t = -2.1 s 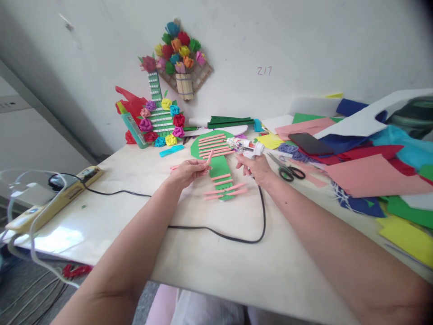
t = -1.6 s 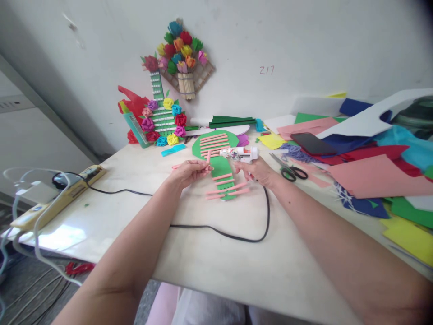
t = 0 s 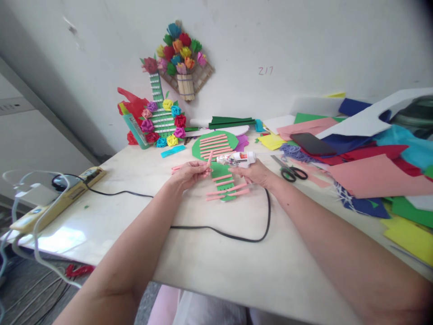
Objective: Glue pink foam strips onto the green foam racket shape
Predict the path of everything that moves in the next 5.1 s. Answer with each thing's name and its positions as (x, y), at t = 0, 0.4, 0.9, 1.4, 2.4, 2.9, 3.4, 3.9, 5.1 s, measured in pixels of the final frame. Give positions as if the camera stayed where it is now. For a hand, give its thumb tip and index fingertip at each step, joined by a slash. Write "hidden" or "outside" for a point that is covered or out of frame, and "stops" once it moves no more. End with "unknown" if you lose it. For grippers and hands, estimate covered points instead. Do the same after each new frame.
right hand: (230, 170)/(236, 171) (231, 168)/(238, 169) (233, 165)/(238, 166) (230, 169)/(233, 168) (228, 170)/(231, 167) (229, 168)/(233, 167) (228, 170)/(230, 167) stops

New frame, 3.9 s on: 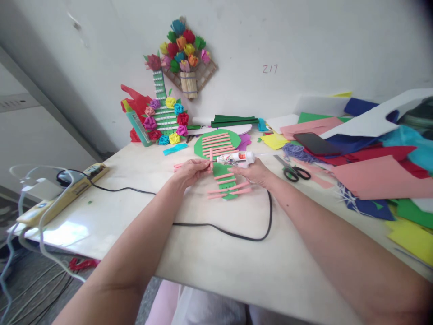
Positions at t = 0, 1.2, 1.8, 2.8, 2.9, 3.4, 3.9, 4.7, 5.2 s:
white hot glue gun: (239, 159) (238, 159) (238, 159) (239, 159) (239, 158) (258, 147) (262, 147) stops
pink foam strip: (211, 160) (210, 158) (210, 158) (212, 159) (212, 159) (213, 159) (221, 163) (225, 168) (225, 169)
left hand: (209, 164)/(211, 164) (211, 164)/(211, 164) (210, 163)/(211, 164) (212, 164)/(212, 165) (212, 165)/(213, 165) (214, 165)/(214, 164) (216, 166)/(217, 169) (215, 170)/(215, 174) (217, 171)/(216, 175)
right hand: (231, 170)/(230, 163) (230, 170)/(231, 164) (230, 171)/(230, 165) (231, 170)/(232, 165) (231, 169)/(232, 164) (246, 152)/(250, 156) (251, 151)/(254, 154) stops

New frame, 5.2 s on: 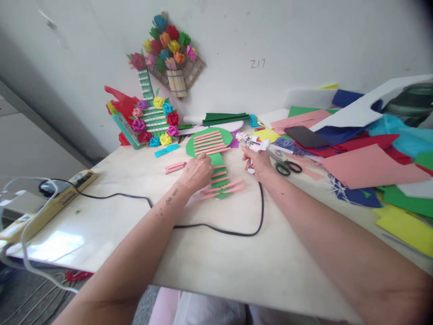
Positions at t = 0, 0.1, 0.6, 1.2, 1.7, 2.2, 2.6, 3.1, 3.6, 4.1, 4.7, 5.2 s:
white hot glue gun: (254, 144) (254, 144) (248, 143) (236, 148) (233, 148) (234, 149) (234, 149) (238, 147) (242, 149) (241, 150) (242, 148) (238, 148)
left hand: (209, 170)/(208, 174) (210, 171)/(209, 175) (202, 164)/(200, 168) (210, 168)/(203, 174) (210, 171)/(204, 175) (209, 167)/(203, 174) (210, 168)/(202, 175) (210, 166)/(202, 174) (209, 164)/(203, 175) (208, 164)/(204, 174) (208, 167)/(201, 175) (206, 162)/(201, 162)
right hand: (243, 147)/(246, 152) (243, 147)/(245, 152) (237, 149)/(240, 151) (226, 158)/(228, 157) (225, 160)/(227, 159) (226, 159)/(228, 159) (227, 159)/(228, 159) (229, 160)/(231, 158) (232, 160)/(237, 158) (230, 160)/(234, 159) (232, 158)/(236, 157) (228, 158)/(231, 158)

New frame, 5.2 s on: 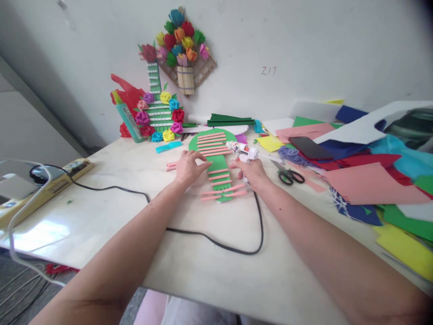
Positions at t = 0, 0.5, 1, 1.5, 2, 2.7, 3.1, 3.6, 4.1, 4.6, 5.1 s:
white hot glue gun: (244, 152) (239, 152) (238, 153) (236, 154) (234, 153) (238, 153) (236, 153) (237, 153) (237, 153) (237, 153) (244, 151)
left hand: (210, 163)/(205, 162) (213, 163)/(209, 154) (214, 166)/(208, 152) (216, 167)/(210, 152) (217, 168)/(212, 152) (216, 167)/(210, 154) (216, 166)/(210, 153) (209, 170)/(206, 154) (210, 172)/(208, 155) (211, 171)/(208, 155) (180, 159)/(176, 161)

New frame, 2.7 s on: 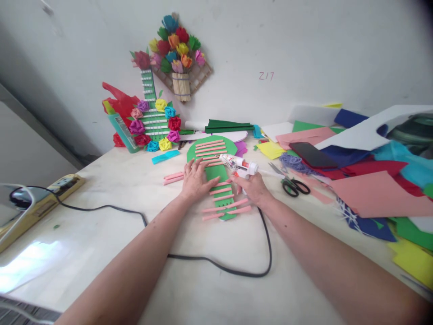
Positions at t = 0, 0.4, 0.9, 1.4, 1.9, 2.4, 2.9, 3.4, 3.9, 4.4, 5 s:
pink foam strip: hidden hidden hidden hidden hidden (176, 180) (176, 178) (180, 174) (193, 173) (185, 184) (185, 184)
left hand: (217, 179)/(210, 165) (216, 178)/(210, 164) (209, 183)/(205, 166) (210, 185)/(207, 166) (211, 183)/(208, 166) (178, 172)/(174, 174) (179, 179)/(174, 180) (181, 174)/(181, 177) (194, 176)/(194, 173) (183, 175)/(178, 173) (179, 175)/(172, 176)

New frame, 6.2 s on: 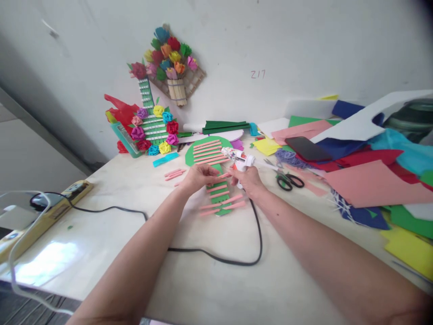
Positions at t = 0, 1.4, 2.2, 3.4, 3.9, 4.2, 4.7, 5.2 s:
white hot glue gun: (239, 158) (239, 161) (232, 166) (234, 165) (233, 165) (231, 167) stops
pink foam strip: (221, 177) (200, 166) stops
left hand: (223, 179)/(218, 176) (201, 170)/(200, 171) (201, 172)/(203, 173) (203, 174)/(204, 176) (201, 173)/(204, 174) (201, 173)/(203, 174) (201, 174)/(203, 174) (199, 173)/(202, 171)
right hand: (228, 169)/(232, 170) (230, 170)/(232, 171) (226, 177)/(228, 176) (225, 174)/(233, 177) (224, 176)/(230, 177) (224, 179)/(228, 179) (223, 178)/(226, 177) (222, 180)/(225, 177)

